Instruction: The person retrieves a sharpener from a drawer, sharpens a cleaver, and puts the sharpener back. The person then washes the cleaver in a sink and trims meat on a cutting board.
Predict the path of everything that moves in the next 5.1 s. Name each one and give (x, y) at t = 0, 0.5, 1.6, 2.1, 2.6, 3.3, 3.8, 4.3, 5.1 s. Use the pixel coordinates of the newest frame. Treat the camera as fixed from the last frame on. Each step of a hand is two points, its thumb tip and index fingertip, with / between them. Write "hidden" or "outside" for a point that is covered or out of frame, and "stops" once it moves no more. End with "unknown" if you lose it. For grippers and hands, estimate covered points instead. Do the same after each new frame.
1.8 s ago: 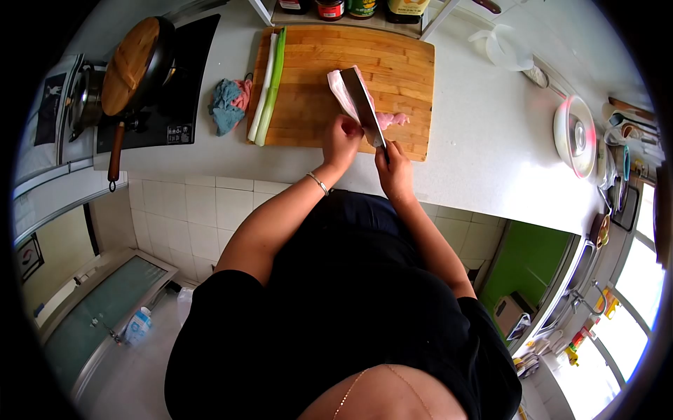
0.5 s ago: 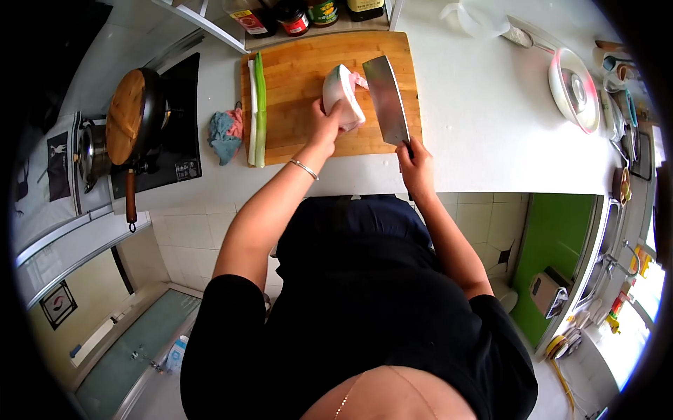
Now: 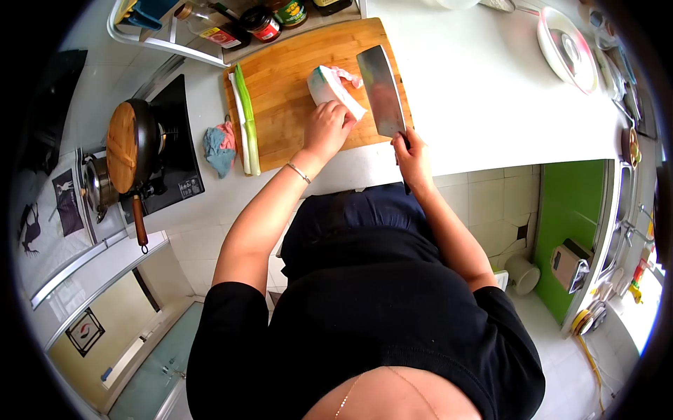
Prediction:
steel cleaver with black handle: (383, 92) (371, 96) (386, 88) (376, 88) (372, 92) (370, 90) (375, 85) stops
left hand: (353, 122)/(346, 120) (351, 123)/(346, 120) (337, 109)/(345, 92) (343, 112)/(342, 101) (344, 104)/(343, 99) (344, 98)/(341, 98) stops
right hand: (395, 136)/(396, 138) (387, 139)/(387, 135) (399, 132)/(398, 135) (390, 123)/(389, 127) (384, 124)/(382, 131) (381, 121)/(380, 129) (380, 115)/(380, 125) (380, 119)/(379, 128) (377, 113)/(377, 121)

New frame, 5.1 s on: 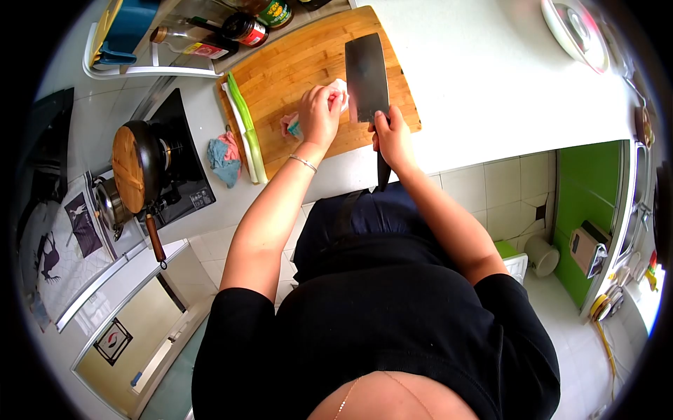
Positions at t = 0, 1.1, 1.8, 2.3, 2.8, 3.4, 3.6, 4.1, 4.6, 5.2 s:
steel cleaver with black handle: (368, 80) (365, 76) (361, 75) (365, 81) (368, 79) (368, 75) (366, 74) (376, 67) (365, 80) (361, 75)
right hand: (377, 113)/(378, 121) (376, 106)/(379, 115) (371, 114)/(375, 118) (365, 121)/(372, 124) (365, 119)/(372, 121) (365, 114)/(373, 117) (364, 112)/(372, 116) (372, 103)/(376, 106) (366, 117)/(371, 120) (364, 111)/(371, 117)

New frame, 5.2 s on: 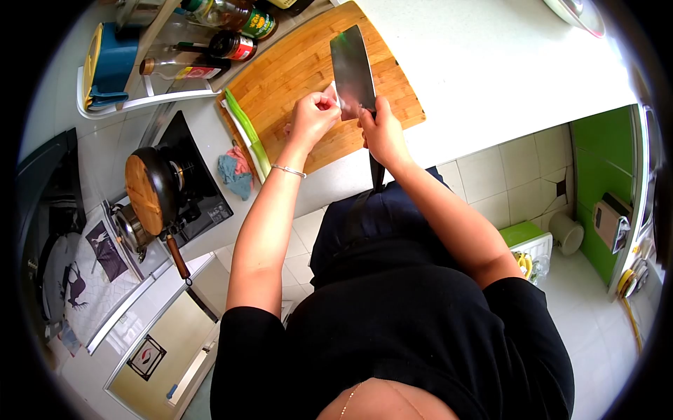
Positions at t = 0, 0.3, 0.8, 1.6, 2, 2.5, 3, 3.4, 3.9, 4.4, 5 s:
steel cleaver with black handle: (353, 73) (350, 70) (343, 62) (354, 71) (349, 76) (349, 79) (344, 75) (332, 68) (322, 67) (349, 85) (366, 128)
piece of raw pork belly: (330, 94) (330, 95) (329, 98) (326, 109) (328, 99) (329, 98) (328, 101) (326, 103) (330, 112) (328, 105) (327, 105)
left hand: (338, 109)/(336, 108) (338, 108)/(335, 108) (338, 108)/(336, 109) (326, 106)/(323, 104) (331, 104)/(325, 107) (333, 107)/(328, 112) (334, 109)/(327, 114) (332, 108)/(327, 114) (331, 112)/(324, 117) (325, 110)/(323, 119) (326, 109)/(326, 118)
right hand: (362, 110)/(370, 114) (359, 105)/(368, 110) (356, 91)/(364, 94) (363, 106)/(368, 108) (358, 112)/(366, 115) (359, 116)/(368, 119) (356, 109)/(366, 110) (351, 94)/(360, 96) (345, 88)/(354, 89) (374, 116)/(381, 118) (397, 159)/(404, 161)

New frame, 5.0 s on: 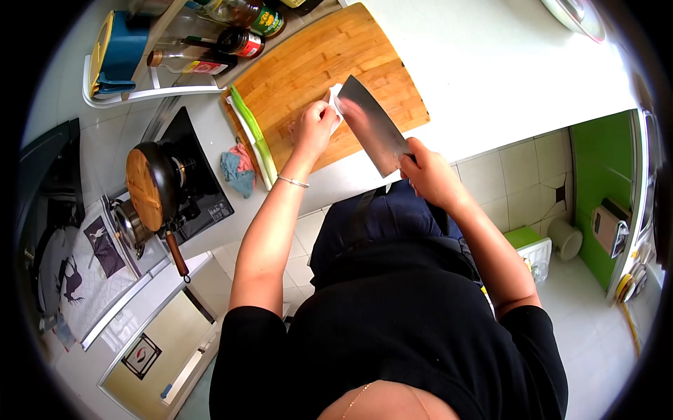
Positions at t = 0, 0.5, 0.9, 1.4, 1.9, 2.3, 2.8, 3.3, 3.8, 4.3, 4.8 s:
steel cleaver with black handle: (373, 126) (367, 129) (354, 110) (349, 103) (350, 103) (352, 112) (331, 115) (326, 106) (327, 109) (326, 117) (309, 112)
piece of raw pork belly: (333, 104) (332, 106) (328, 112) (335, 124) (328, 121) (317, 122) (317, 119) (315, 119) (316, 122) (314, 122) (311, 115)
left hand: (332, 107)/(332, 116) (334, 111)/(333, 121) (334, 115)/(332, 123) (333, 107)/(329, 117) (334, 117)/(338, 126) (335, 119)/(338, 129) (335, 121)/(337, 131) (332, 126)/(334, 135) (332, 127)/(338, 137) (327, 130)/(330, 139) (316, 125)/(321, 130)
right hand: (404, 157)/(410, 160) (395, 162)/(401, 162) (386, 133)/(394, 136) (384, 124)/(390, 123) (388, 131)/(395, 130) (390, 145)/(396, 142) (376, 143)/(381, 140) (367, 135)/(373, 131) (369, 137)/(374, 133) (367, 147)/(373, 144) (350, 140)/(356, 137)

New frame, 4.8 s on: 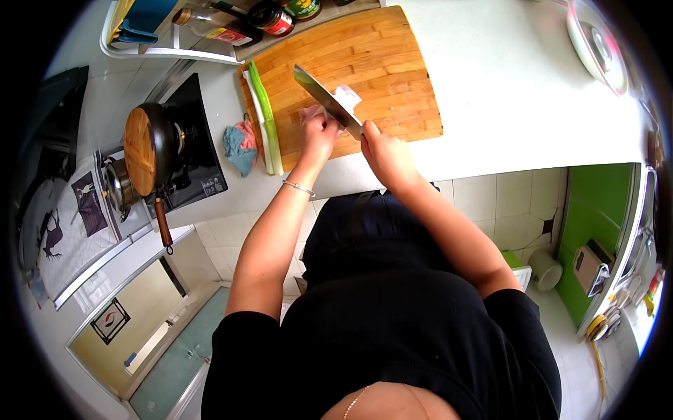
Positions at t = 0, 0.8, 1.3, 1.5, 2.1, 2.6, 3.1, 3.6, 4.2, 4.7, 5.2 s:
piece of raw pork belly: (328, 106) (328, 107) (328, 106) (325, 105) (325, 101) (321, 112) (323, 115) (318, 115) (320, 121) stops
pink cloth: (246, 133) (246, 133) (246, 133) (246, 133) (246, 133) (246, 133) (246, 133) (246, 133) (246, 133) (246, 133) (242, 148)
blue cloth: (239, 150) (239, 150) (239, 150) (239, 150) (239, 150) (239, 150) (239, 150) (239, 150) (239, 150) (227, 146) (217, 142)
left hand: (331, 117)/(335, 123) (339, 117)/(341, 124) (336, 119)/(337, 121) (335, 117)/(336, 121) (327, 120)/(330, 129) (329, 126)/(332, 134) (331, 130)/(334, 139) (333, 132)/(330, 145) (225, 159)/(222, 159) (223, 149)/(217, 139) (230, 145)/(225, 146)

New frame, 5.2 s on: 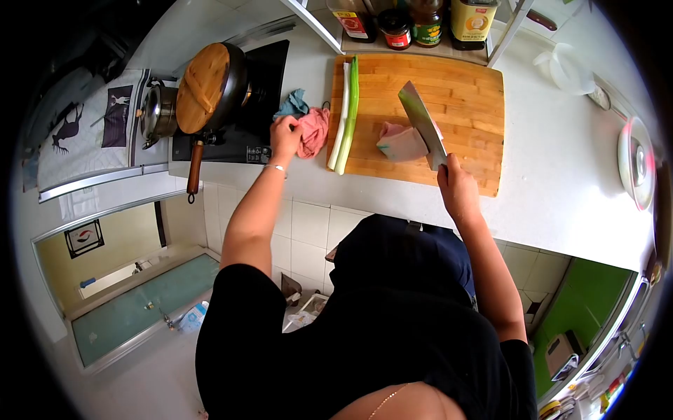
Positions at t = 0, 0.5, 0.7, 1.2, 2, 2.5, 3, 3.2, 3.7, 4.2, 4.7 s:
steel cleaver with black handle: (423, 125) (425, 127) (424, 127) (421, 126) (413, 128) (407, 136) (410, 136) (418, 128) (432, 126) (491, 127) (448, 180)
piece of raw pork belly: (403, 142) (403, 142) (403, 142) (403, 142) (416, 135) (413, 140) (414, 141) (419, 134) (439, 128) (417, 118) (399, 117)
pink cloth: (312, 132) (315, 158) (308, 163) (333, 168) (372, 167) (369, 167) (367, 167) (370, 165) (397, 152) (420, 161) (398, 156)
left hand: (301, 124)/(296, 123) (301, 136)/(294, 134) (294, 166)/(289, 161) (325, 160)/(332, 147) (411, 150)/(410, 146) (402, 150)/(401, 146) (398, 153)/(396, 143) (408, 148)/(407, 140) (434, 145)/(434, 135) (405, 130)/(407, 124) (380, 125)/(385, 116)
right hand: (443, 168)/(448, 167) (443, 169)/(449, 168) (443, 169)/(448, 168) (441, 169)/(446, 167) (435, 173)/(440, 171) (433, 180)/(436, 178) (433, 179)/(437, 176) (441, 172)/(446, 170) (462, 170)/(464, 165) (500, 162)/(499, 169) (468, 198)/(470, 207)

